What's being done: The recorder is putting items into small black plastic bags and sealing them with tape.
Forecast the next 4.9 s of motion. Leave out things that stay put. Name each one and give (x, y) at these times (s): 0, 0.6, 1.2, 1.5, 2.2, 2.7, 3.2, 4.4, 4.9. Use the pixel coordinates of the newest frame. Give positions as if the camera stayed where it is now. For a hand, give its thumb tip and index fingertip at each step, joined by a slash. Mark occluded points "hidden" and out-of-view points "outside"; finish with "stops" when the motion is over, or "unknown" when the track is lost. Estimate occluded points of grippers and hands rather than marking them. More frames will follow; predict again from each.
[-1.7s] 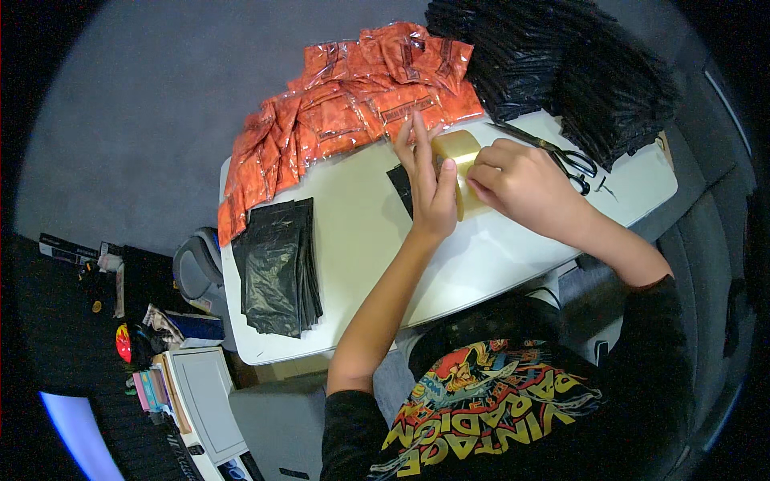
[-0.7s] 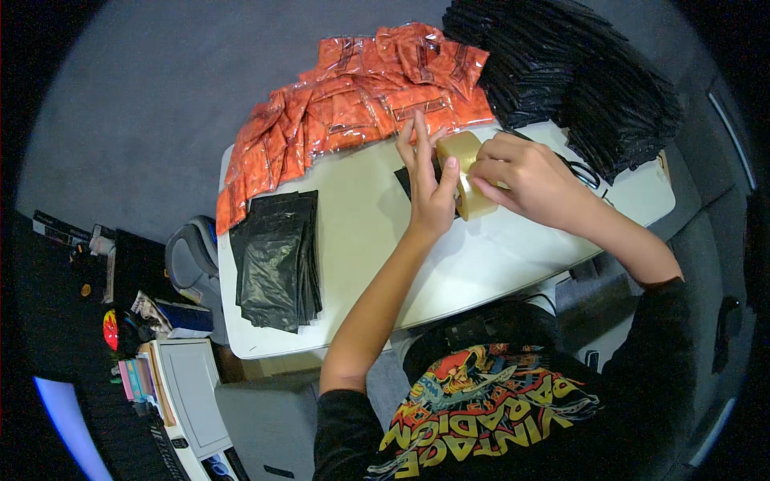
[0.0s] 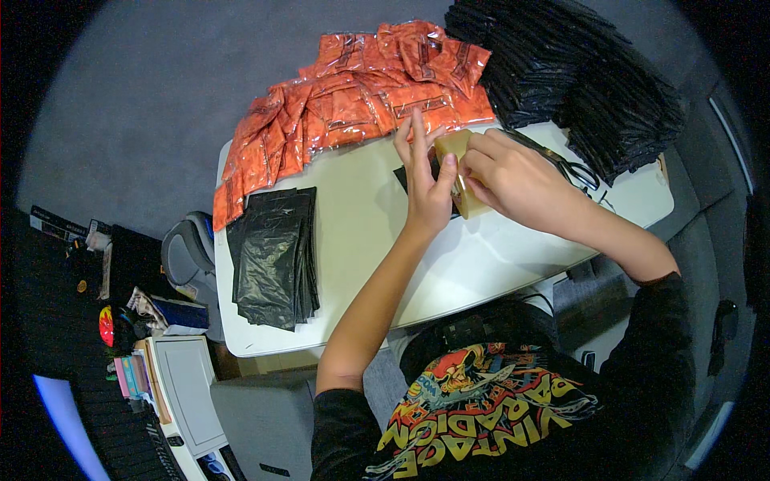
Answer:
roll of clear packing tape: (460, 171) (457, 156) (463, 164) (464, 163) (479, 176) (503, 163) (547, 190) stops
folded black plastic bag: (404, 182) (404, 182) (404, 182) (404, 182) (404, 182) (404, 182) (404, 182) (404, 182) (454, 196)
strip of clear tape: hidden hidden hidden hidden hidden hidden hidden (450, 161) (479, 139)
left hand: (454, 153)/(413, 110) (453, 153)/(413, 112) (452, 152)/(410, 113) (453, 152)/(412, 112) (477, 169)/(430, 117) (458, 160)/(426, 110) (434, 151)/(404, 100) (458, 171)/(408, 113) (485, 238)/(464, 168)
right hand: (474, 189)/(473, 169) (461, 184)/(456, 160) (468, 191)/(481, 157) (465, 190)/(488, 169) (502, 171)/(472, 180) (540, 163)/(511, 163) (550, 216)/(558, 196) (463, 164)/(471, 163) (480, 145)/(481, 139)

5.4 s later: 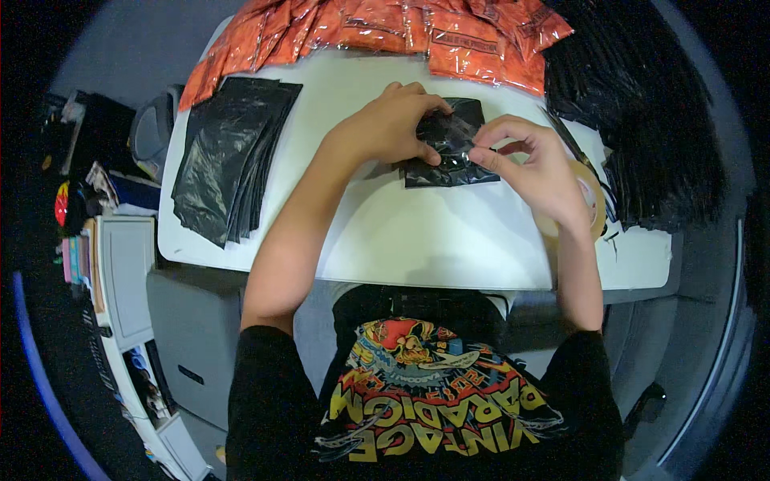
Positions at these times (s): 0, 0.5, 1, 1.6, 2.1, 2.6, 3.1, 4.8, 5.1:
roll of clear packing tape: (580, 202) (580, 202) (580, 202) (580, 202) (580, 202) (580, 202) (580, 202) (566, 194) (488, 122)
folded black plastic bag: (449, 144) (441, 150) (443, 150) (448, 160) (474, 218) (465, 193) (472, 196) hidden hidden
strip of clear tape: (455, 149) (438, 165) (444, 153) hidden hidden hidden hidden hidden hidden
left hand: (428, 158)/(440, 115) (416, 165)/(447, 116) (414, 163)/(451, 117) (417, 118)/(446, 82) (404, 96)/(423, 81) (440, 113)/(456, 104) (486, 155)/(492, 146) (482, 133)/(496, 117) (455, 83)/(469, 51)
right hand: (473, 156)/(475, 149) (458, 168)/(466, 168) (453, 167)/(469, 157) (421, 246)/(458, 161) (491, 245)/(496, 203) (422, 211)/(441, 157) (408, 213)/(440, 161) (567, 238)/(565, 209) (492, 153)/(487, 127)

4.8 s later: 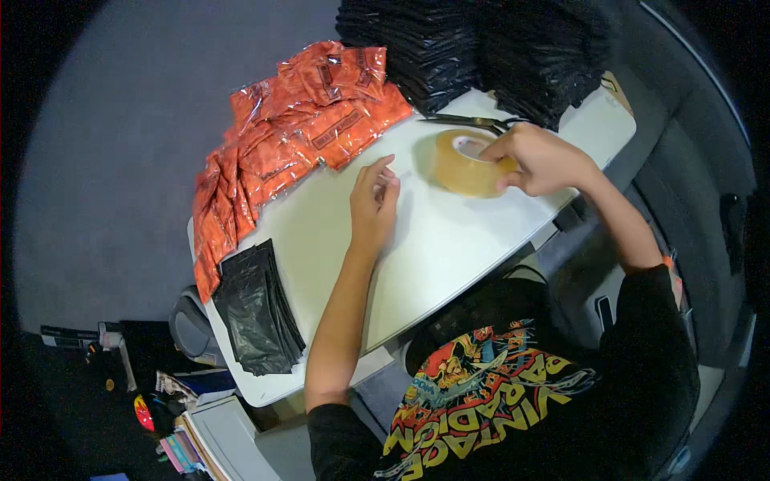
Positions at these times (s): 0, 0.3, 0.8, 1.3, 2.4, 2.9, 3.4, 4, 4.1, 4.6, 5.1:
roll of clear packing tape: (474, 162) (375, 177) (361, 168) (358, 171) (408, 173) (492, 164) (499, 161) stops
small black plastic bag: (256, 314) (256, 314) (256, 314) (256, 314) (256, 314) (256, 312) (335, 282) (337, 283) (337, 283) (333, 278) (301, 219)
orange packet in clear wrap: (362, 71) (362, 71) (362, 71) (362, 71) (362, 71) (362, 71) (369, 70) (384, 222) (383, 222) (380, 200) (383, 212)
left hand: (393, 179)/(393, 160) (336, 174)/(331, 144) (343, 182)/(337, 163) (339, 187)/(338, 176) (291, 220)/(277, 212) (269, 303)/(255, 294) (374, 307)/(358, 281) (316, 211)/(315, 199) (308, 229)/(306, 218) (320, 270)/(308, 254) (267, 217)/(270, 221)
right hand: (510, 188)/(489, 170) (392, 193)/(381, 178) (373, 184)/(367, 170) (370, 197)/(363, 171) (441, 187)/(419, 170) (519, 187)/(506, 162) (381, 88)/(383, 80) (375, 253)/(358, 210) (371, 247)/(357, 201) (368, 226)/(354, 182) (354, 216)/(344, 184)

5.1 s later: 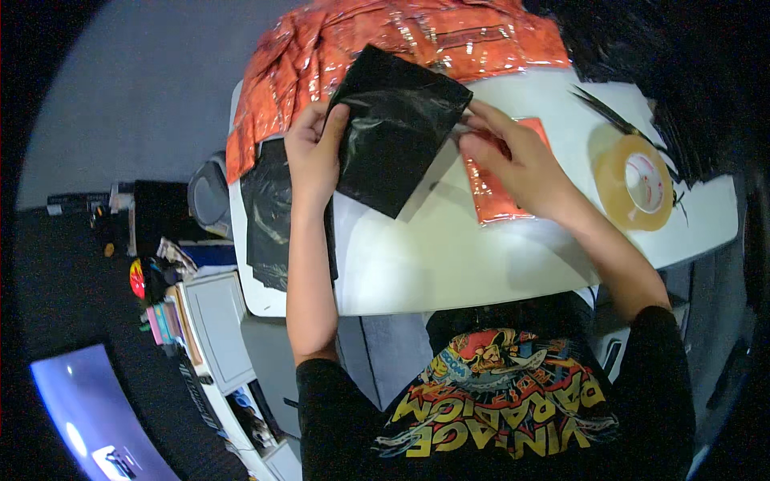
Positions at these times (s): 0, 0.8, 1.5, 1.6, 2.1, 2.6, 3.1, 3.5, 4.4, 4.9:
small black plastic bag: (391, 129) (421, 205) (411, 204) (410, 205) (405, 197) (410, 191) (430, 178) (423, 174) (432, 142) (421, 162)
orange packet in clear wrap: (507, 174) (507, 174) (496, 169) (495, 175) (498, 174) (520, 226) (509, 235) (498, 177) (472, 157) (447, 164)
left hand: (340, 109)/(343, 114) (406, 156)/(414, 138) (427, 204)/(452, 190) (425, 202)/(446, 189) (418, 186)/(423, 177) (407, 174)/(419, 169) (403, 170)/(415, 165) (407, 165)/(418, 163) (434, 170)/(421, 165) (431, 159)/(416, 157)
right hand: (463, 154)/(460, 105) (480, 203)/(485, 182) (524, 198)/(511, 160) (521, 207)/(504, 164) (528, 188)/(515, 164) (525, 202)/(470, 176) (513, 214)/(471, 206) (511, 172)/(502, 165) (473, 168)/(487, 148) (467, 184)/(455, 171)

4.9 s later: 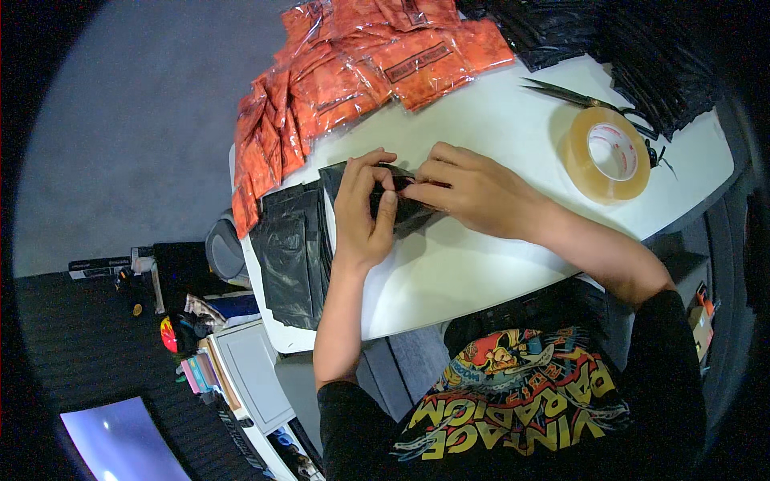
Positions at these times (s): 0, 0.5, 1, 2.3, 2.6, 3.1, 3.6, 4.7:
small black plastic bag: (385, 194) (386, 180) (390, 208) (398, 194) (396, 221) (416, 226) (411, 222) (417, 185)
orange packet in clear wrap: (408, 190) (420, 196) (416, 200) (416, 189) (417, 191) (417, 195) (408, 179) (412, 163)
left hand: (397, 189)/(387, 189) (390, 193)/(385, 193) (400, 205)/(393, 205) (401, 203)/(392, 201) (395, 200)/(390, 199) (407, 197)/(399, 192) (390, 189)/(382, 175) (395, 190)/(377, 166)
right hand: (439, 202)/(423, 193) (438, 200)/(440, 194) (440, 195)/(432, 191) (435, 197)/(420, 193) (425, 232)/(427, 228) (442, 216)/(436, 210) (427, 238)/(422, 195) (435, 175)/(440, 160)

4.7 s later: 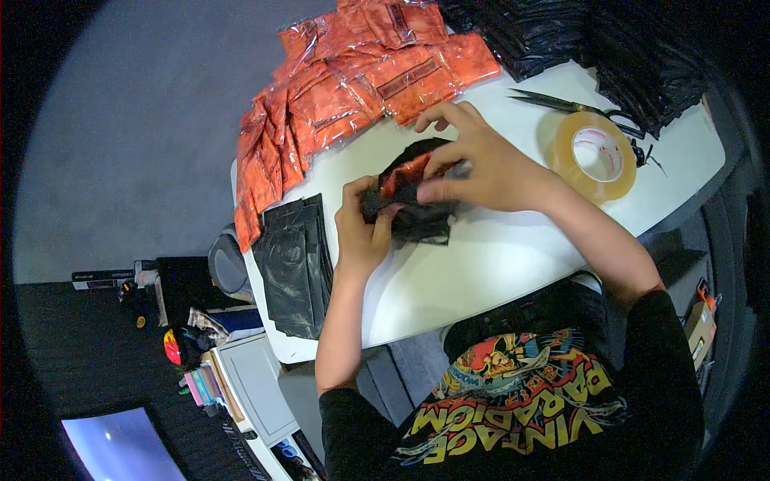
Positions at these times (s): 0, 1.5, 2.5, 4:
small black plastic bag: (411, 196) (404, 175) (418, 168) (399, 168)
left hand: (391, 202)/(374, 180) (402, 197)/(377, 168) (391, 198)/(375, 164) (413, 191)/(400, 170)
right hand: (427, 187)/(431, 171) (437, 176)/(430, 164) (446, 157)/(436, 155) (417, 190)/(406, 157)

